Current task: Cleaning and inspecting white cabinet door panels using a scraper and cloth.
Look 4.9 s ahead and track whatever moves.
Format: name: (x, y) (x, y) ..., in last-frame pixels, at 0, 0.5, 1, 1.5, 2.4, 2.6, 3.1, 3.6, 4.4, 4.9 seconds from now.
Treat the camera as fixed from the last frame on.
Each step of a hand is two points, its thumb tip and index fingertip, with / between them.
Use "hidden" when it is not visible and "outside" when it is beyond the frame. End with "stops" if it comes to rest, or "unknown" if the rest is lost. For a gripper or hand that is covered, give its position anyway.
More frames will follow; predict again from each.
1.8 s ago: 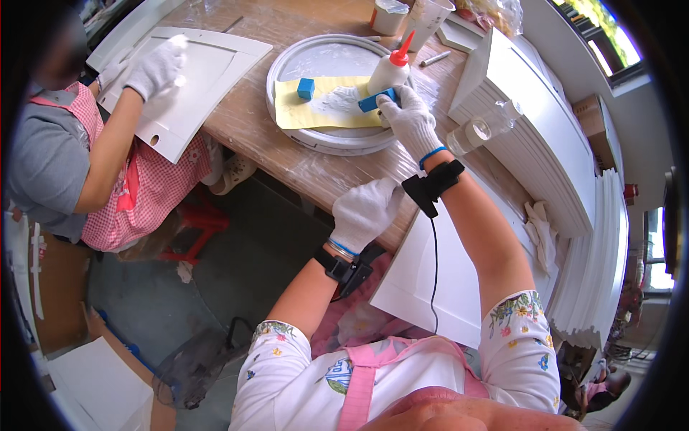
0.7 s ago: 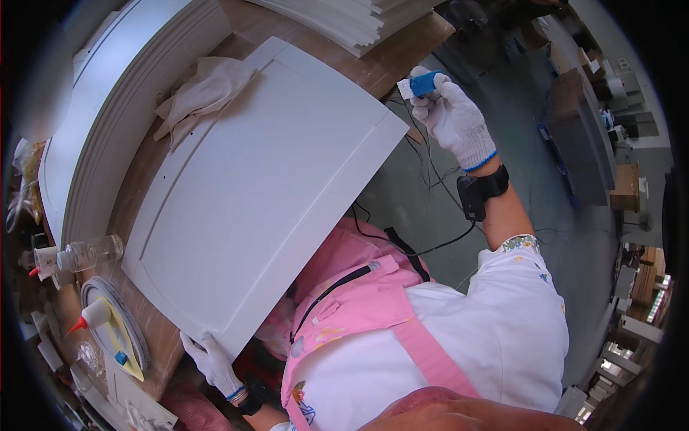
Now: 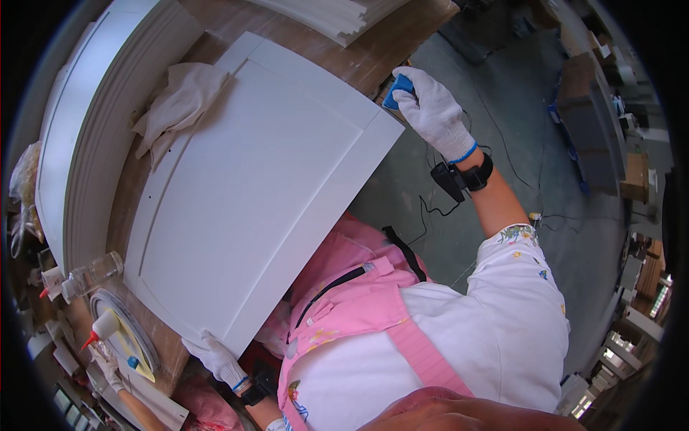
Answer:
blue block scraper: (398, 92) (395, 96) (398, 96) (400, 98) (423, 126) (416, 136) (422, 132) (423, 127) (421, 130) (414, 118)
right hand: (396, 94)/(397, 70) (394, 98)/(394, 73) (396, 98)/(396, 75) (397, 100)/(397, 76) (419, 131)/(428, 110) (415, 143)/(422, 122) (417, 144)/(426, 124) (421, 135)/(432, 116) (414, 138)/(422, 111) (415, 131)/(413, 108)

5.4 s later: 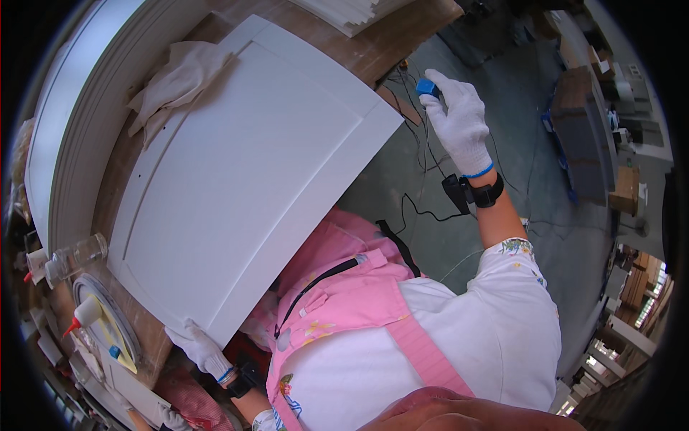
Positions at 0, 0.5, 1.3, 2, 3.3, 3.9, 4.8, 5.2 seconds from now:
blue block scraper: (426, 88) (381, 96) (387, 91) (415, 59) (297, 112) (295, 130) (351, 115) (376, 103)
white cabinet door panel: (244, 177) (245, 176) (246, 178) (226, 193) (213, 193) (195, 217) (233, 232) (238, 235)
left hand: (184, 319)/(163, 325) (185, 320)/(165, 325) (186, 322)/(166, 327) (192, 323)/(172, 326) (211, 347)/(197, 345) (192, 320)/(196, 310) (211, 348)/(216, 334) (198, 350)/(202, 337)
right hand: (424, 98)/(428, 75) (396, 99)/(383, 82) (397, 97)/(382, 81) (430, 44)/(406, 40) (299, 82)/(285, 94) (300, 104)/(290, 111) (363, 94)/(352, 93) (391, 84)/(373, 82)

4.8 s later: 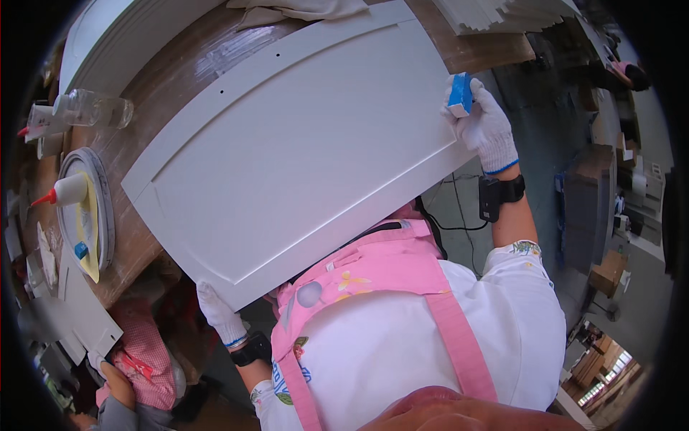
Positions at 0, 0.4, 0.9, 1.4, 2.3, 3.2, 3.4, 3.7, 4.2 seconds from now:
blue block scraper: (461, 95) (476, 96) (467, 102) (432, 101) (334, 101) (89, 217) stops
white cabinet door panel: (301, 151) (309, 155) (297, 161) (293, 164) (280, 143) (272, 161) (282, 165) (287, 155) (291, 154)
off-white wiping cloth: (296, 10) (296, 10) (296, 10) (296, 10) (296, 10) (296, 10) (296, 10) (296, 10) (235, 2)
left hand: (199, 285)/(207, 271) (185, 282)/(192, 270) (186, 272)/(194, 258) (194, 271)/(206, 255) (207, 263)/(222, 248) (230, 258)/(242, 243) (219, 262)/(234, 254) (207, 268)/(224, 259) (203, 270)/(217, 255)
right hand: (473, 84)/(460, 80) (491, 89)/(475, 81) (477, 89)/(460, 83) (443, 83)/(421, 84) (325, 67)/(303, 78) (106, 221)/(97, 215) (108, 223)/(98, 218) (200, 30)/(197, 4) (253, 8)/(245, 7)

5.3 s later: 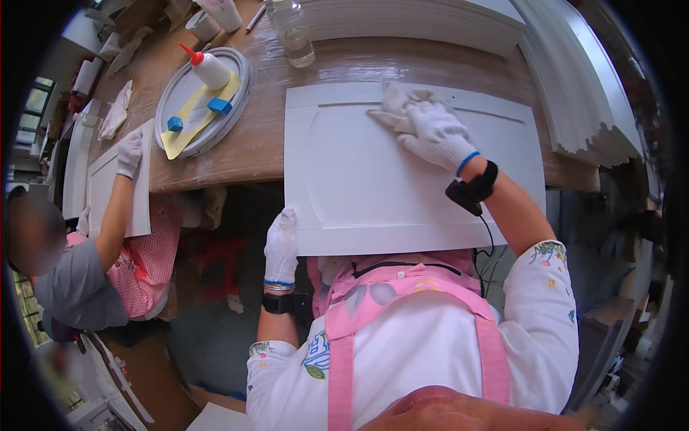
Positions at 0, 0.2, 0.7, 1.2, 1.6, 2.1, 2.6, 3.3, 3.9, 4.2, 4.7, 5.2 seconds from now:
white cabinet door panel: (409, 172) (420, 168) (407, 170) (412, 172) (419, 174) (415, 170) (407, 172) (411, 170) (410, 163) (399, 155) (394, 156) (388, 134)
off-white wiping cloth: (401, 106) (313, 136) (526, 127) (451, 119) (570, 171) (450, 200) (507, 164) (536, 191) (549, 196) (544, 191) (547, 180) (552, 166)
left hand: (286, 206)/(299, 211) (284, 209)/(296, 208) (278, 211)/(289, 208) (276, 209)/(286, 207) (274, 211)/(283, 208) (272, 209)/(279, 208) (272, 210)/(279, 205) (279, 207)/(288, 204) (311, 216)/(283, 204) (292, 213)/(285, 206) (292, 183)/(288, 190) (258, 143)/(246, 130)
right hand: (411, 131)/(412, 105) (323, 161)/(310, 132) (530, 139)/(534, 127) (450, 146)/(452, 118) (572, 178)/(576, 172) (464, 223)/(458, 197) (513, 186)/(517, 169) (532, 211)/(531, 199) (559, 174)/(547, 170) (554, 170)/(541, 165) (547, 174)/(550, 149) (585, 160)/(582, 140)

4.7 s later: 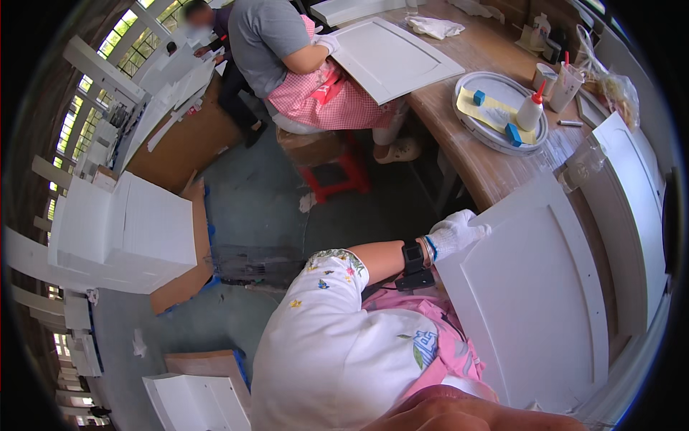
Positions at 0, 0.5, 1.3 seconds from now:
white cabinet door panel: (527, 296) (550, 284) (515, 329)
off-white wiping cloth: (535, 424) (551, 419) hidden
left hand: (491, 228)/(476, 225) (518, 192)/(522, 178) (455, 241)/(464, 236)
right hand: (541, 421)/(562, 411) outside/(577, 429) outside/(496, 428)

